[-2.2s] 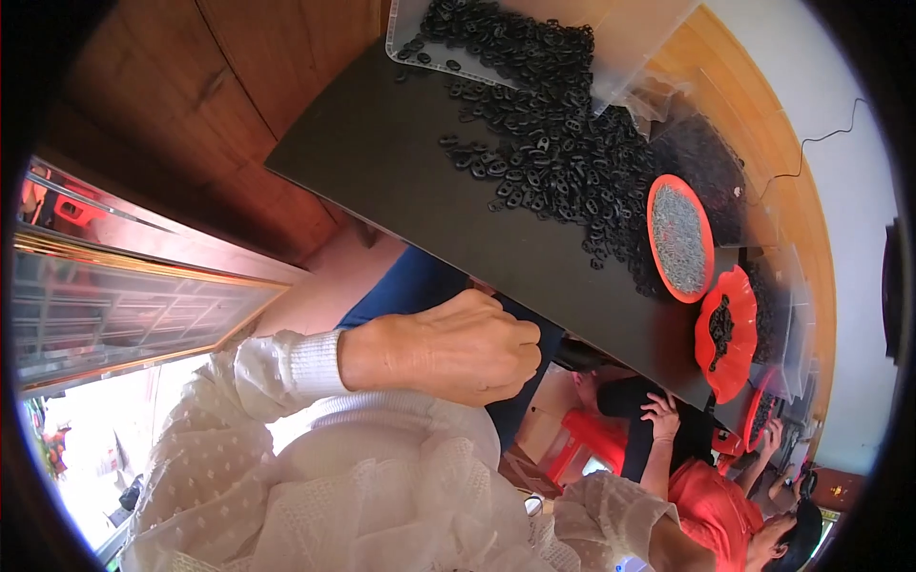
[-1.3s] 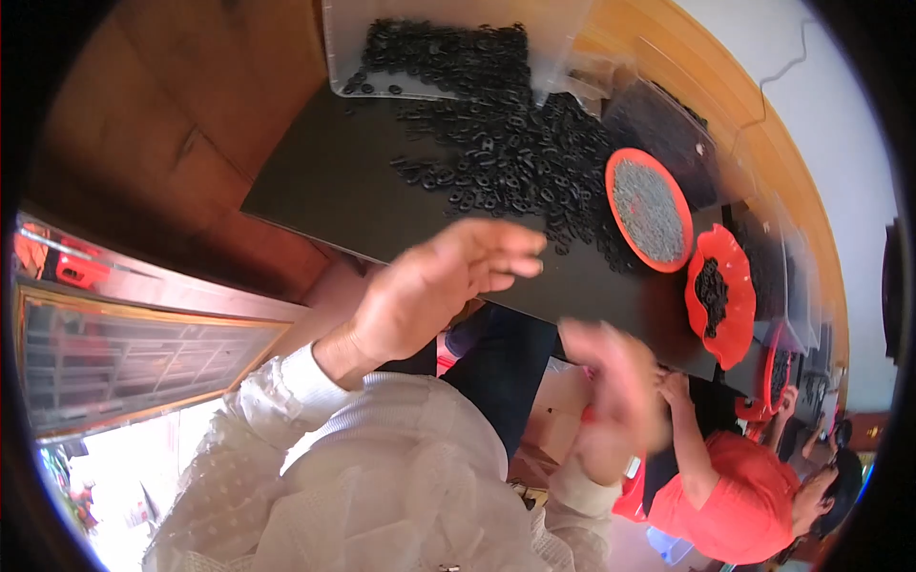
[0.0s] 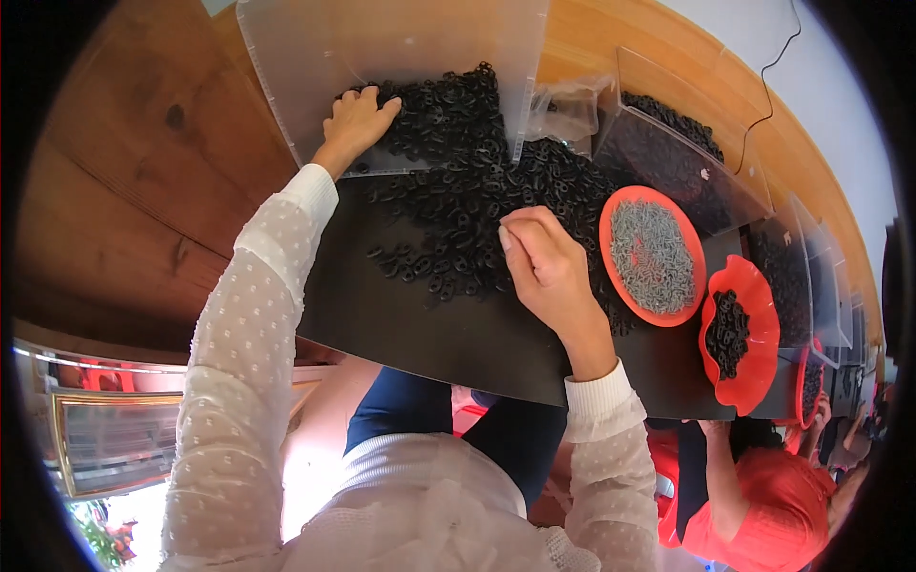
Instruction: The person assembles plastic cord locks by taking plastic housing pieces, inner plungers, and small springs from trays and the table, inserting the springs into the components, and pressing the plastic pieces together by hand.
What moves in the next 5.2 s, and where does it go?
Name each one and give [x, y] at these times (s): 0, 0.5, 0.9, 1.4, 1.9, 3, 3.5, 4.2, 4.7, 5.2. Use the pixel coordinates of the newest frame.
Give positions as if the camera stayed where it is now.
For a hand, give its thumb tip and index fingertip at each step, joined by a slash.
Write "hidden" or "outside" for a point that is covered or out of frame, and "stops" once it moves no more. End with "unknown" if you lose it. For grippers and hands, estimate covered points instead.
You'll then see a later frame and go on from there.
black cord lock plunger: hidden hidden hidden hidden hidden hidden hidden [544, 283] [555, 312] [553, 317]
heap of black plastic housings: [422, 122] [439, 152] [438, 177] [437, 157] [455, 183] [459, 199] [472, 214] [434, 240] stops
left hand: [396, 102]/[372, 90] [460, 138]/[444, 110] [500, 208]/[502, 166] [440, 97]/[425, 88] [487, 134]/[487, 132] [466, 251]/[471, 195] [463, 245]/[480, 212] [501, 395]/[456, 390] [502, 393]/[456, 392] [497, 375]/[451, 379]
right hand: [505, 236]/[509, 232] [496, 242]/[504, 239] [500, 238]/[507, 236] [499, 236]/[509, 236] [505, 236]/[512, 233] [608, 201]/[606, 185] [548, 263]/[546, 240] [543, 290]/[558, 266] [558, 321]/[564, 309] [564, 337]/[561, 310]

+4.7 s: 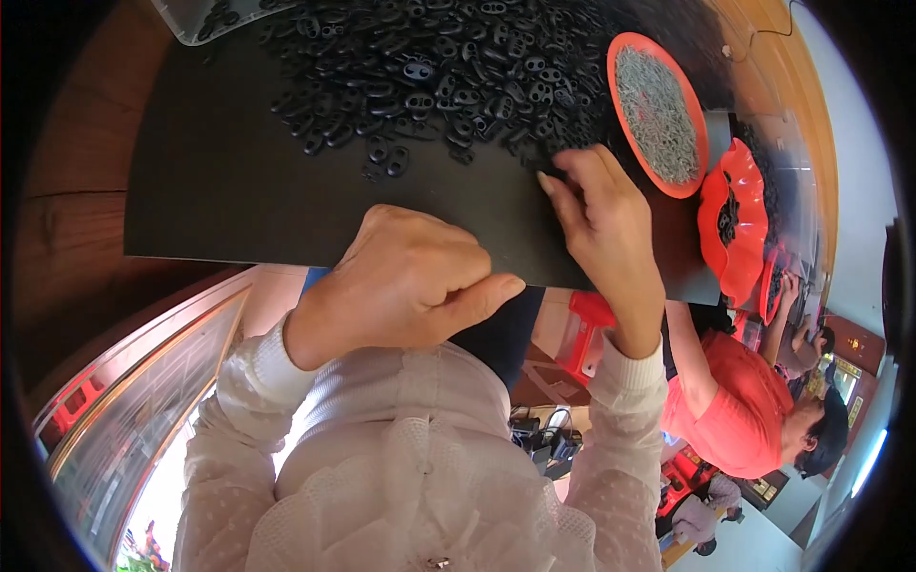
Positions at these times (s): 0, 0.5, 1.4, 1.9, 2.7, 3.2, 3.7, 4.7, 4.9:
black cord lock plunger: [552, 167] [550, 174] [510, 265] [521, 272] [520, 295] [513, 238] stops
left hand: [502, 282]/[437, 290] [500, 260]/[428, 273] [492, 233]/[416, 268] [498, 222]/[495, 279] [519, 273]/[496, 305] [505, 239]/[486, 251] [493, 239]/[482, 250] stops
right hand: [556, 179]/[565, 164] [565, 200]/[562, 165] [515, 274]/[523, 267] [516, 269]/[547, 266] [514, 314]/[531, 275] [643, 106]/[646, 98] [654, 110]/[657, 118] [653, 128]/[656, 127] [657, 127]/[660, 125]

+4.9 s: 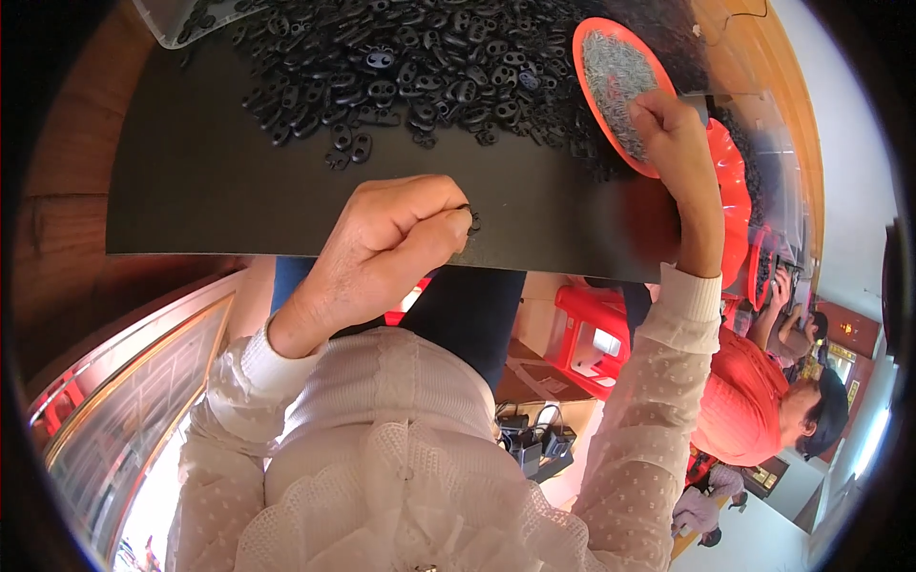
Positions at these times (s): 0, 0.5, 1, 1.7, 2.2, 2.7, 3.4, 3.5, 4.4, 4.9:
right hand: [630, 109]/[633, 107] [618, 98]/[624, 98] [626, 93]/[630, 93] [630, 83]/[640, 102] [640, 94]/[630, 99] [628, 87]/[639, 104] [642, 102]/[631, 89] [642, 102]/[632, 90] [619, 103]/[628, 105] [630, 101]/[638, 104]

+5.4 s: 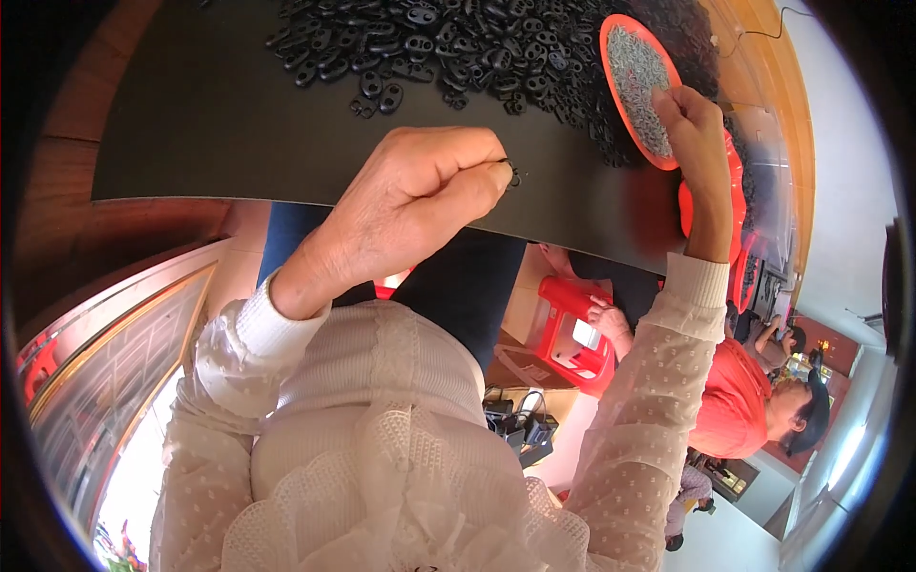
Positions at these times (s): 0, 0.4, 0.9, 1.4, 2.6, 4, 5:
black cord lock plunger: [512, 174] [511, 175] [509, 172] [510, 174] [499, 164] [511, 190] [510, 196]
small metal spring: hidden hidden [583, 136] hidden hidden [517, 179] [514, 192]
left hand: [494, 173]/[476, 196] [495, 173]/[477, 196] [493, 167]/[482, 195] [494, 173]/[478, 198] [475, 153]/[480, 154] [496, 189]/[480, 207] [490, 195]/[476, 210]
right hand: [657, 91]/[659, 104] [658, 90]/[656, 109] [607, 115]/[590, 131] [666, 95]/[667, 110] [663, 170]/[638, 194] [521, 164]/[534, 180] [520, 197]/[533, 197]

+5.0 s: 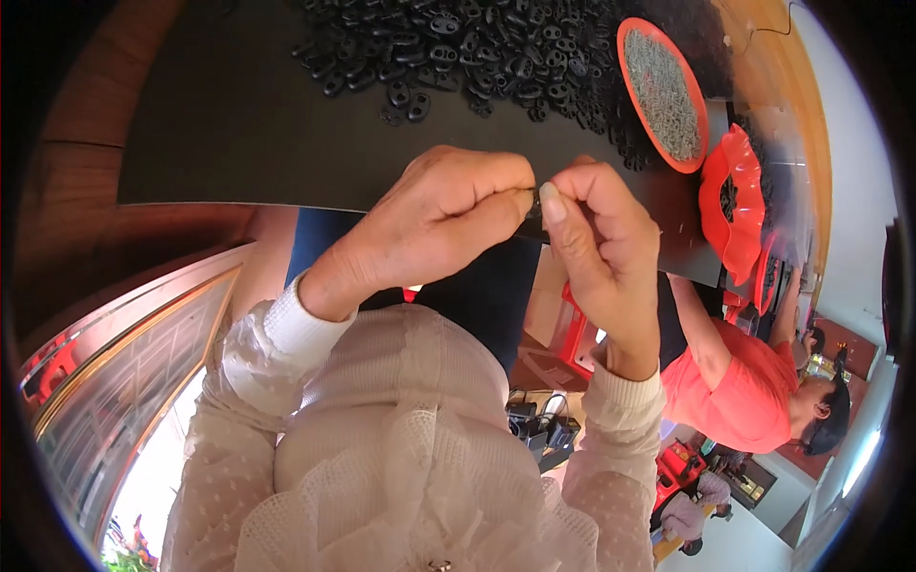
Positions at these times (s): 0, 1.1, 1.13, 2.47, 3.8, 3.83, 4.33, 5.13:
black oval cord lock housing: hidden [563, 92] [563, 93] [527, 150] [564, 193] stops
right hand: [543, 203]/[555, 202] [566, 100]/[569, 84] [566, 102]/[569, 85] [534, 144]/[527, 135] [571, 181]/[568, 197] stops

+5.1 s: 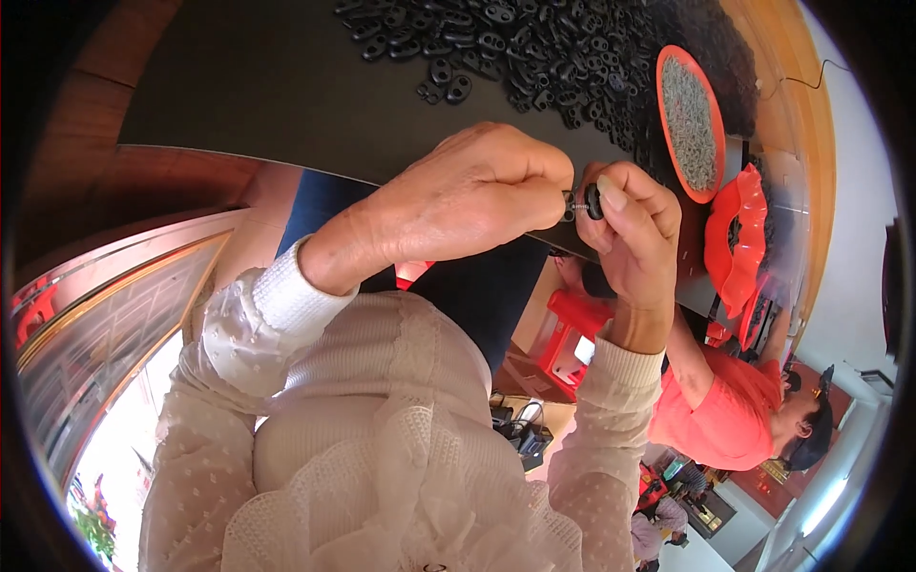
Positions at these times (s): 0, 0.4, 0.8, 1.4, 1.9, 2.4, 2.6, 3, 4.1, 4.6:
black cord lock plunger: [567, 206] [570, 204] [571, 206] [576, 206] [576, 206] [573, 209] [572, 210] [570, 193] [571, 229] [577, 211]
black oval cord lock housing: [594, 202] [594, 204] [591, 206] [591, 207] [589, 206] [586, 209] [584, 208] [582, 188] [579, 222] [583, 208]
left hand: [543, 203]/[516, 215] [544, 201]/[521, 211] [542, 203]/[521, 209] [551, 205]/[527, 213] [554, 209]/[527, 220] [553, 212]/[528, 221] [550, 214]/[527, 226] [553, 196]/[531, 215] [574, 200]/[544, 217] [573, 191]/[543, 210]
right hand: [609, 188]/[592, 206] [608, 188]/[599, 210] [604, 192]/[590, 203] [600, 199]/[592, 212] [595, 198]/[590, 210] [592, 199]/[589, 211] [589, 196]/[586, 208] [531, 217]/[583, 175] [554, 233]/[583, 199] [565, 219]/[572, 231]

